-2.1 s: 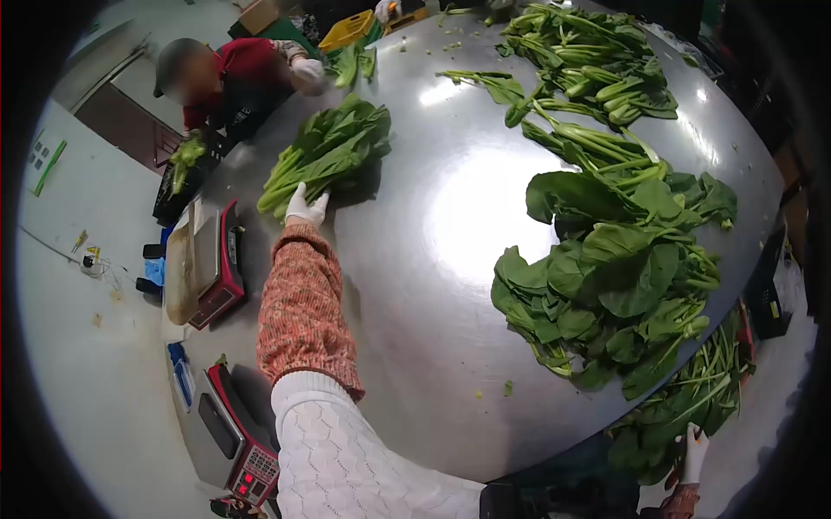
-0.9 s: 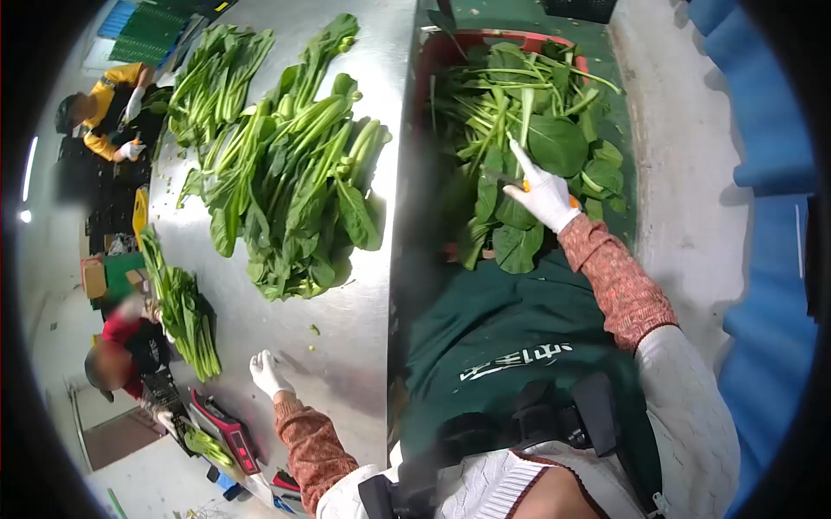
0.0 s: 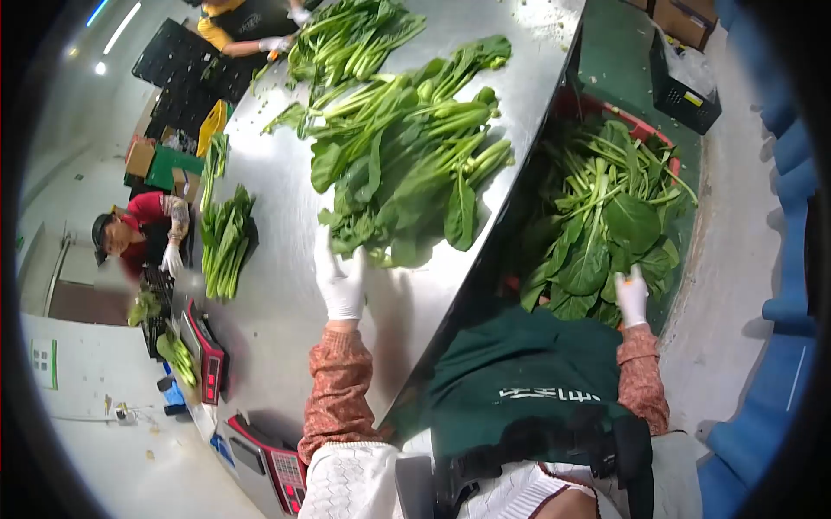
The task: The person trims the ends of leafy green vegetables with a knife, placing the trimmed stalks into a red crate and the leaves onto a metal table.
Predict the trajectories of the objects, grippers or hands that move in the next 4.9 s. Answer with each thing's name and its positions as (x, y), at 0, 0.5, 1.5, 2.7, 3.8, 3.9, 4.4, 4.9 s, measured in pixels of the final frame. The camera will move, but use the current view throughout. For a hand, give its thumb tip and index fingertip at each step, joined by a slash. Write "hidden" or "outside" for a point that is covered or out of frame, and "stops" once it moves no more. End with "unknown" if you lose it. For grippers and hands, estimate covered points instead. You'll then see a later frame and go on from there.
orange-handled knife: (627, 276) (615, 290) (598, 294) (510, 190) (594, 251) (599, 253) (640, 205) (667, 252)
bunch of leafy greens: hidden (438, 162) (393, 253) (341, 170) (533, 264) (540, 267) (591, 210) (589, 289)
left hand: (356, 249)/(326, 224) (429, 167)/(420, 132) (416, 297)/(411, 268) (418, 265)/(402, 249) (536, 265)/(533, 237) (543, 268)/(539, 238) (583, 222)/(579, 194) (591, 286)/(617, 288)
right hand: (618, 275)/(630, 264) (608, 285)/(613, 283) (587, 291)/(590, 278) (471, 182)/(469, 169) (595, 250)/(592, 207) (601, 249)/(599, 207) (612, 212)/(622, 176) (624, 283)/(601, 249)

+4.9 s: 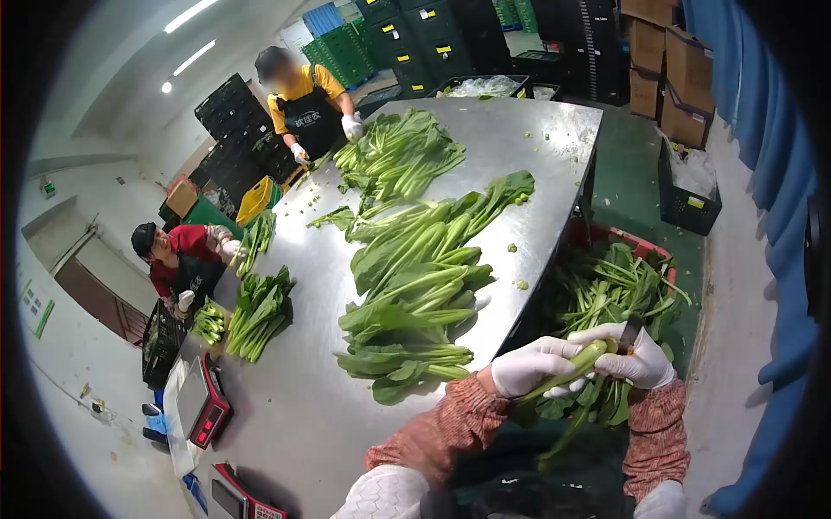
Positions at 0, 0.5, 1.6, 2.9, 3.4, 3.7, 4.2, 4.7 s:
orange-handled knife: (628, 337) (600, 366) (483, 331) (626, 320) (610, 324) (622, 323) (617, 314) (576, 322)
bunch of leafy greens: (571, 370) (559, 379) (425, 366) (563, 321) (555, 326) (553, 327) (478, 339) (452, 352)
left hand: (572, 366)/(595, 371) (562, 388)/(557, 388) (426, 368)/(424, 339) (581, 333)/(570, 303) (574, 342)/(567, 310) (563, 341)/(558, 319) (418, 301)/(435, 283) (387, 320)/(403, 305)
right hand: (595, 362)/(581, 342) (577, 383)/(585, 367) (452, 335)/(451, 343) (602, 310)/(599, 308) (579, 324)/(581, 298) (596, 320)/(594, 308) (601, 304)/(607, 282) (557, 320)/(560, 299)

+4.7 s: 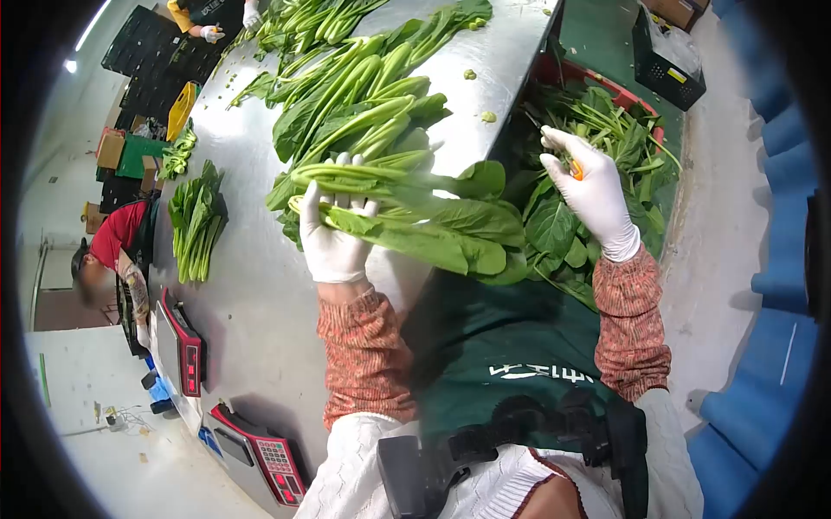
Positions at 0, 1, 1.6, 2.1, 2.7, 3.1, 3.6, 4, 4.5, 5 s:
orange-handled knife: (573, 165) (510, 121) (594, 192) (641, 177) (500, 117) (423, 84) (620, 97) (614, 162) (631, 178) (460, 203)
bunch of leafy greens: (405, 211) (316, 255) (523, 184) (555, 180) (250, 289) (253, 262) (489, 152) (563, 164) (548, 203) (231, 317)
left hand: (308, 186)/(330, 160) (333, 223)/(314, 200) (529, 177)/(530, 159) (575, 187)/(570, 165) (212, 268)/(204, 263) (278, 233)/(263, 223) (469, 157)/(481, 102) (555, 163)/(569, 126) (570, 221)/(562, 183) (175, 337)/(168, 309)
right hand: (546, 161)/(548, 133) (471, 115)/(465, 124) (589, 182)/(593, 148) (616, 183)/(602, 146) (486, 118)/(485, 108) (390, 95)/(395, 94) (562, 103)/(550, 77) (606, 154)/(603, 136) (582, 190)/(582, 183) (450, 210)/(444, 176)

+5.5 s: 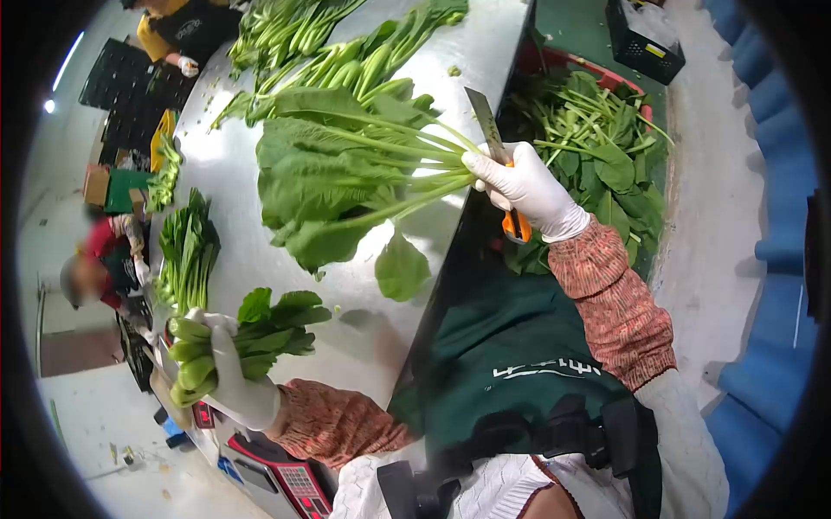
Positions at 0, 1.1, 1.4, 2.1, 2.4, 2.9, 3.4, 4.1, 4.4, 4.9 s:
orange-handled knife: (501, 161) (616, 156) (632, 152) (649, 183) (625, 192) (609, 196) (647, 213) (628, 269) (628, 267) (666, 271)
bunch of leafy greens: (236, 341) (675, 169) (653, 173) (598, 246) (541, 254) (523, 234) (517, 217) (554, 254) (558, 259) (632, 237)
loose green leaves with stems: hidden hidden hidden hidden hidden (580, 247) (605, 270) (581, 272) (581, 268) (615, 257)
left hand: (217, 327)/(197, 314) (569, 168)/(561, 134) (563, 183)/(557, 148) (604, 228)/(594, 204) (561, 221)/(557, 210) (552, 211)/(547, 206) (492, 197)/(490, 196) (455, 199)/(445, 172) (456, 202)/(446, 174) (598, 244)/(596, 206)
right hand: (466, 159)/(471, 179) (625, 162)/(621, 119) (616, 142)/(609, 129) (609, 183)/(612, 185) (598, 181)/(589, 183) (587, 190)/(577, 191) (630, 205)/(622, 200) (620, 265)/(620, 284) (616, 265)/(617, 278) (639, 276)/(643, 274)

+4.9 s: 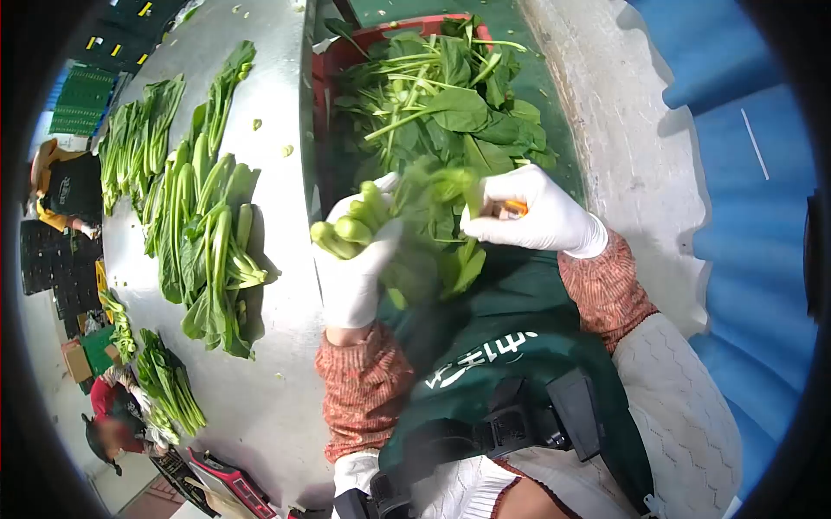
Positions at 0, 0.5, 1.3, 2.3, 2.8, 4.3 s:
orange-handled knife: (512, 205) (410, 229) (461, 230) (485, 175) (381, 122) (417, 124)
bunch of leafy greens: (370, 231) (377, 247) (234, 378) (185, 392) stops
bunch of leafy greens: hidden hidden hidden (212, 246) (214, 198) (390, 171)
left hand: (399, 229)/(380, 192) (380, 244)/(376, 207) (203, 434)/(200, 421) (218, 256)/(205, 248) (202, 170)/(197, 139) (428, 167)/(399, 126)
right hand: (471, 232)/(485, 223) (389, 250)/(416, 230) (430, 181)/(426, 195) (460, 174)/(451, 178) (366, 122)/(344, 99) (375, 149)/(389, 135)

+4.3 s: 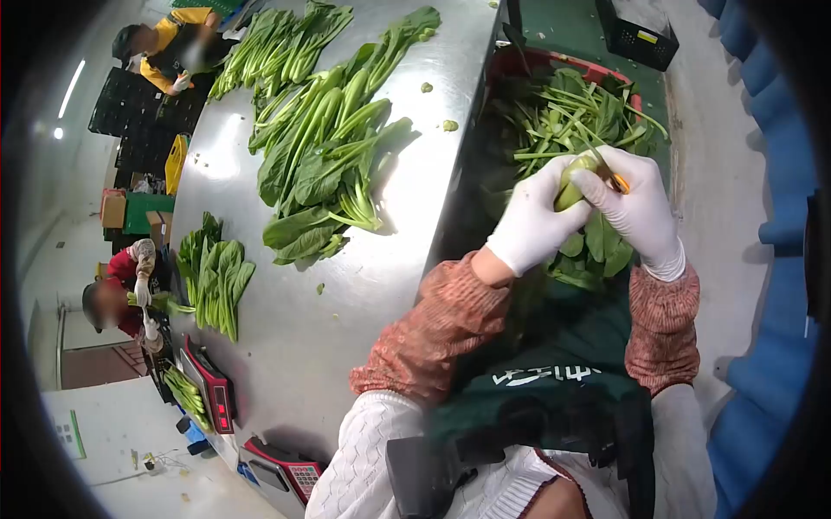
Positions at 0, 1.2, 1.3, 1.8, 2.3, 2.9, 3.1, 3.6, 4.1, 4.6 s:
orange-handled knife: (610, 173) (625, 218) (630, 218) (608, 222) (533, 144) (635, 127) (621, 151) (702, 186) (611, 154) (591, 243)
bunch of leafy greens: (569, 195) (308, 106) (338, 126) (349, 184) (410, 205) (534, 190) (540, 168) (501, 169) (502, 226) (283, 263)
leafy green stalk: hidden (389, 39) (490, 78) hidden hidden hidden hidden hidden hidden hidden
left hand: (597, 207)/(584, 163) (372, 104)/(339, 49) (408, 109)/(344, 36) (361, 179)/(357, 177) (421, 184)/(421, 140) (545, 175)/(535, 148) (577, 178)/(558, 158) (537, 152)/(529, 126) (538, 186)/(538, 161) (231, 239)/(243, 230)
right hand: (575, 174)/(581, 167) (608, 193)/(597, 191) (614, 197)/(602, 193) (590, 214)/(582, 217) (533, 133)/(512, 90) (607, 129)/(602, 128) (580, 151)/(578, 128) (663, 217)/(624, 200) (572, 156)/(559, 133) (579, 243)/(578, 237)

